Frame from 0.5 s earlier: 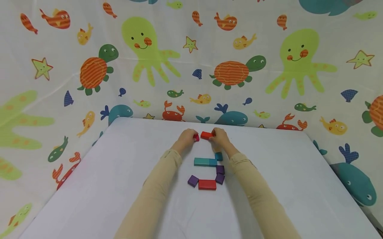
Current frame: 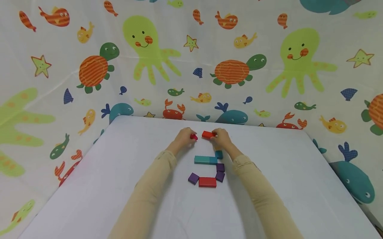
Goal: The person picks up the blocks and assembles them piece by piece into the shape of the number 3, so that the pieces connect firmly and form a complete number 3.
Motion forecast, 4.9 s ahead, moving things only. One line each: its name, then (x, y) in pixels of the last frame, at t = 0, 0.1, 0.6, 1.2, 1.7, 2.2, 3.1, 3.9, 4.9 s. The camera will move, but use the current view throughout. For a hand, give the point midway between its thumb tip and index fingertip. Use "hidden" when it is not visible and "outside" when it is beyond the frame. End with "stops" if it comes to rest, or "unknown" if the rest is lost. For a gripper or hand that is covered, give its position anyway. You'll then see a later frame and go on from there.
small magenta square block: (194, 137) (194, 137) (190, 140) (189, 144) (188, 144) (192, 142) (196, 143) stops
left hand: (193, 138) (193, 138) (189, 141) (187, 145) (187, 145) (190, 143) (195, 143) stops
right hand: (209, 135) (208, 135) (208, 139) (207, 140) stops

